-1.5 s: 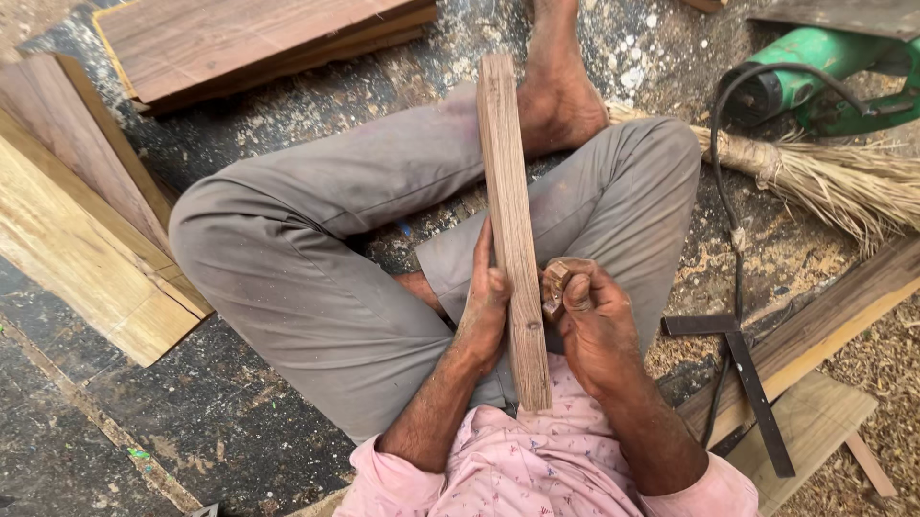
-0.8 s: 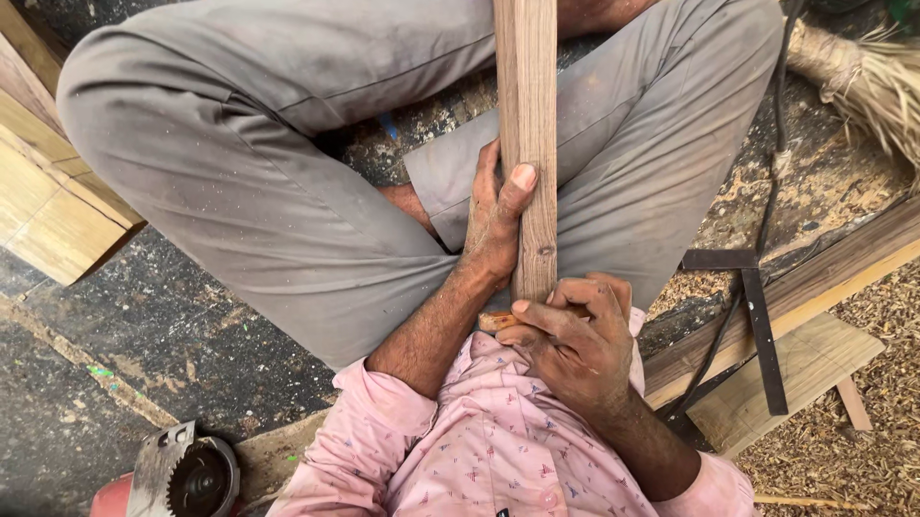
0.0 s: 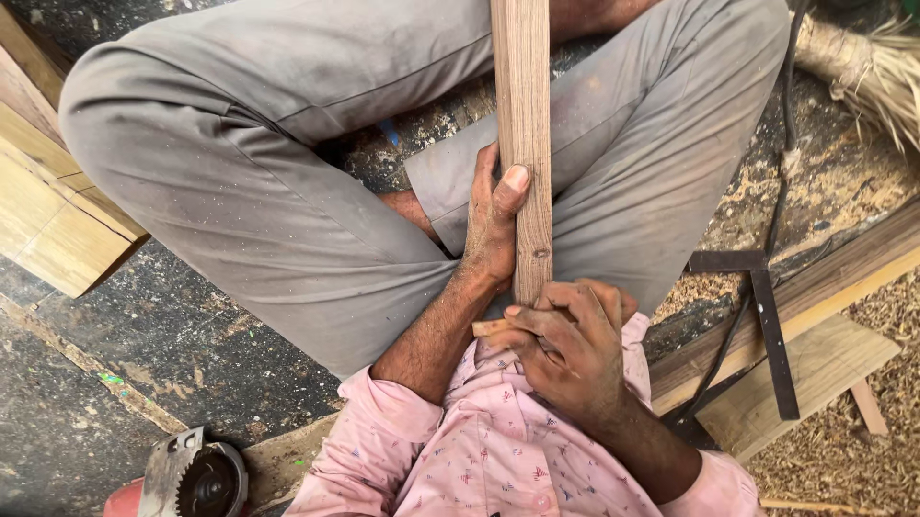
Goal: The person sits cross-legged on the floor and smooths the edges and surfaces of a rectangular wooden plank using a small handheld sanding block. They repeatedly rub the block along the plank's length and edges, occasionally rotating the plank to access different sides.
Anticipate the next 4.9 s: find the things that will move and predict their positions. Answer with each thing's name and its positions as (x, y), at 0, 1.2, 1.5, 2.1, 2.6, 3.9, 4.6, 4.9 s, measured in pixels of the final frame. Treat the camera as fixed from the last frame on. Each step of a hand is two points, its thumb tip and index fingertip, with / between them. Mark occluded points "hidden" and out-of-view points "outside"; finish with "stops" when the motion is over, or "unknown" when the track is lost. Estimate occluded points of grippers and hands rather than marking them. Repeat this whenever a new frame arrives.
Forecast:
brown wooden plank with a knot: (526, 122) (527, 130) (523, 126) (533, 213) (521, 223) (534, 219) (542, 204) (540, 220)
small wooden hand block tool: (510, 326) (545, 383) (663, 296) (657, 307) (618, 164) outside outside outside
left hand: (519, 175)/(516, 141) (517, 156)/(530, 139) (495, 159)/(544, 154) (474, 185)/(555, 159) (515, 183)/(517, 142) (533, 176)/(525, 141) (533, 182)/(530, 146) (540, 183)/(529, 149)
right hand: (508, 323)/(515, 301) (501, 398)/(531, 374) (637, 325)/(657, 270) (578, 348)/(649, 318) (614, 167)/(651, 132) outside outside outside

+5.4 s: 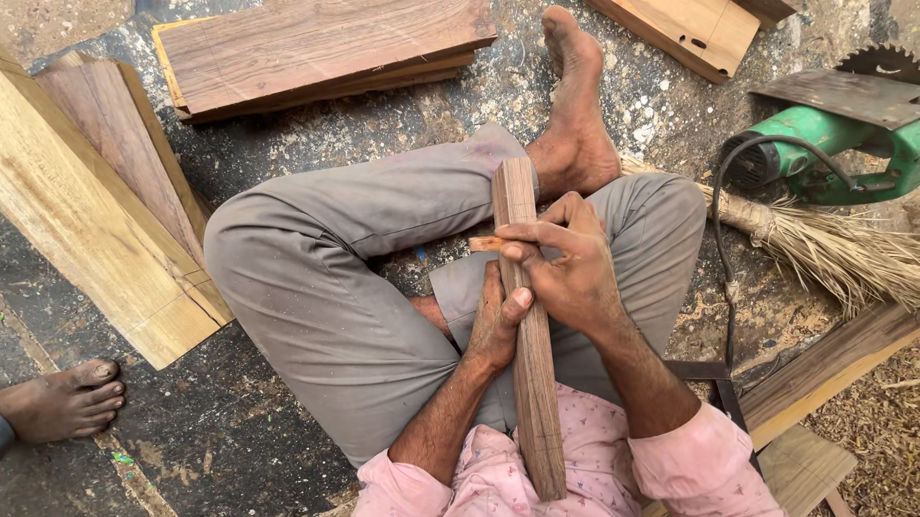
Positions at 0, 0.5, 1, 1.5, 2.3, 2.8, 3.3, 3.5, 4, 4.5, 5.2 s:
brown wooden plank with a knot: (530, 333) (532, 326) (531, 322) (546, 272) (520, 254) (514, 253) (521, 256) (513, 251) (517, 250) (521, 251) (512, 251)
small wooden hand block tool: (503, 244) (500, 169) (498, 140) (583, 304) (539, 434) (524, 419) (533, 425) (522, 414) (523, 402) (518, 390) (518, 413)
left hand: (524, 296)/(518, 261) (526, 293)/(519, 267) (526, 288)/(519, 261) (524, 261)/(536, 239) (535, 291)/(503, 247) (524, 285)/(500, 245) (528, 283)/(499, 243) (522, 280)/(497, 243) (524, 280)/(498, 241) (526, 279)/(501, 241) (515, 275)/(499, 240)
right hand: (503, 246)/(501, 220) (500, 177)/(498, 158) (496, 144)/(495, 128) (593, 318)/(583, 299) (535, 441)/(532, 415) (549, 432)/(521, 408) (533, 434)/(520, 407) (543, 423)/(517, 401) (530, 425)/(521, 397) (521, 394)/(510, 371) (529, 427)/(515, 406)

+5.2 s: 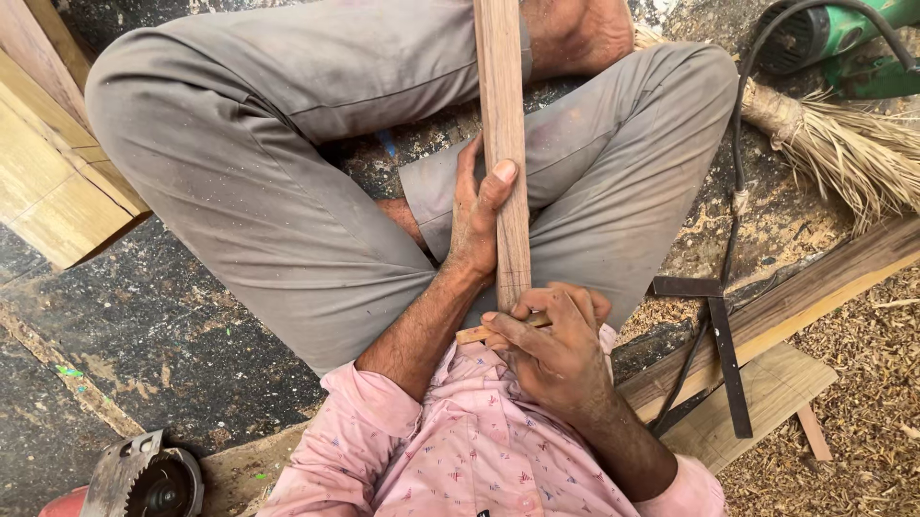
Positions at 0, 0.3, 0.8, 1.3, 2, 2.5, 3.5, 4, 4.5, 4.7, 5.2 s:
brown wooden plank with a knot: (505, 144) (507, 146) (506, 135) outside outside stops
small wooden hand block tool: (496, 329) (495, 329) (605, 227) (736, 75) outside outside (677, 227) (545, 32) (539, 73) outside outside
brown striped wooden plank: outside outside outside outside outside outside (516, 219) (548, 230) (552, 205) (550, 196) (548, 198)
left hand: (506, 173)/(490, 134) (505, 172)/(489, 136) (503, 177)/(497, 140) (505, 194)/(566, 140) (511, 167)/(559, 158) (492, 162)/(539, 145) (507, 194)/(551, 199) (565, 225)/(520, 121) (569, 219)/(524, 115) (565, 219)/(522, 117) (564, 223)/(522, 123)
right hand: (507, 344)/(494, 322) (487, 345)/(483, 317) (643, 204)/(582, 210) (643, 140)/(739, 12) outside outside (692, 238)/(644, 231) (546, 41)/(550, 4) (530, 70)/(543, 44) outside outside

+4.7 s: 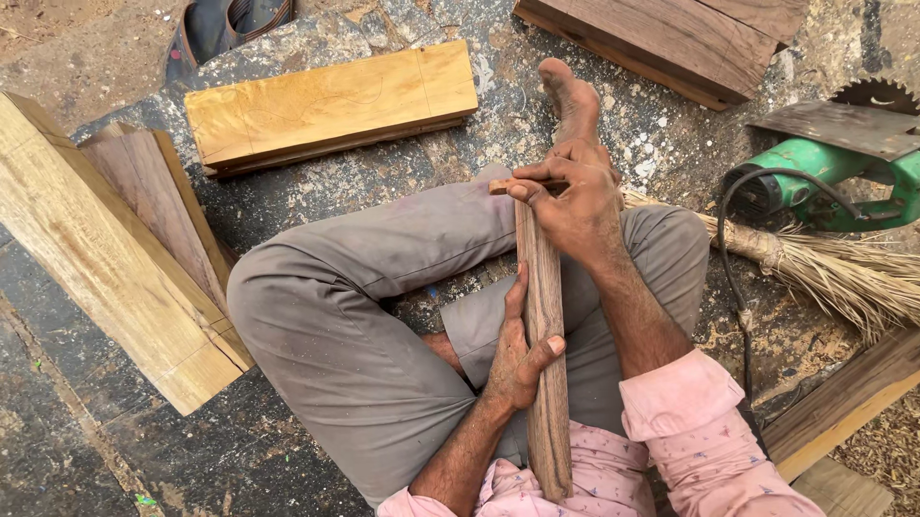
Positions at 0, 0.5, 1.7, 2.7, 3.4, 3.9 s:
small wooden hand block tool: (520, 187) (526, 185) (520, 173) (531, 489) (524, 416) outside
right hand: (516, 189)/(525, 176) (510, 192)/(524, 176) (512, 175)/(518, 165) (525, 491)/(532, 469) (526, 433)/(531, 414) outside/(601, 505)

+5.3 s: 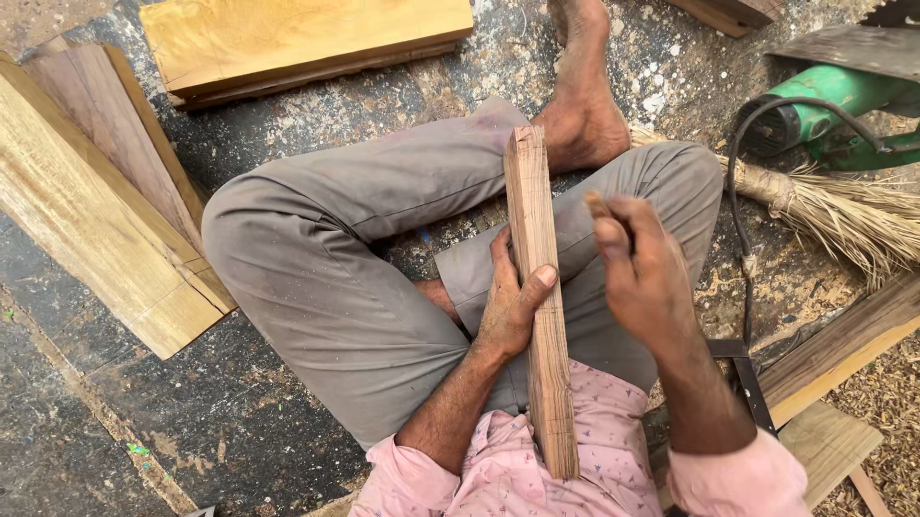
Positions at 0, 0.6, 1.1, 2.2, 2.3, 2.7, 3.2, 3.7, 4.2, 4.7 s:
small wooden hand block tool: (599, 213) (513, 201) (516, 197) (515, 160) (508, 190) (505, 113) (607, 234) (548, 429) (541, 410) (540, 408)
brown striped wooden plank: (542, 302) (541, 295) (543, 298) (542, 296) (541, 295) (545, 291) (543, 278) (535, 248) stops
right hand: (612, 222)/(607, 210) (501, 204)/(512, 175) (504, 203)/(517, 175) (506, 175)/(513, 149) (509, 200)/(518, 176) (498, 120)/(501, 102) (614, 246)/(610, 228) (540, 452)/(549, 425) (533, 424)/(541, 398) (531, 417)/(539, 395)

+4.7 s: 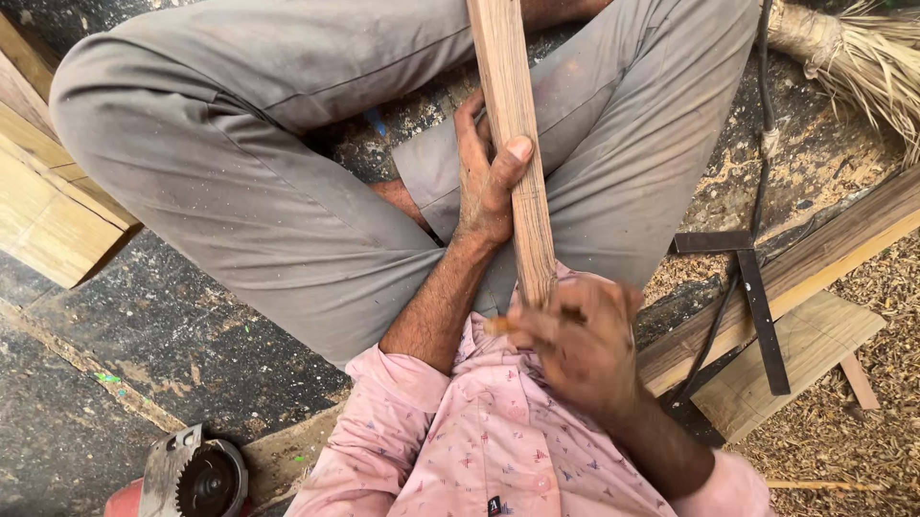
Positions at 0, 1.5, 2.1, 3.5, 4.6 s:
small wooden hand block tool: (517, 323) (587, 233) (764, 112) (641, 63) outside
brown striped wooden plank: (513, 126) (503, 151) outside outside outside
smooth yellow wooden plank: outside outside outside outside (545, 192)
left hand: (519, 148)/(484, 89) (502, 144)/(484, 91) (498, 134)/(532, 57) (442, 118)/(459, 57) (537, 167)/(538, 124)
right hand: (508, 333)/(515, 310) (584, 258)/(562, 233) (657, 149)/(738, 104) (559, 142)/(639, 84) (526, 5)/outside

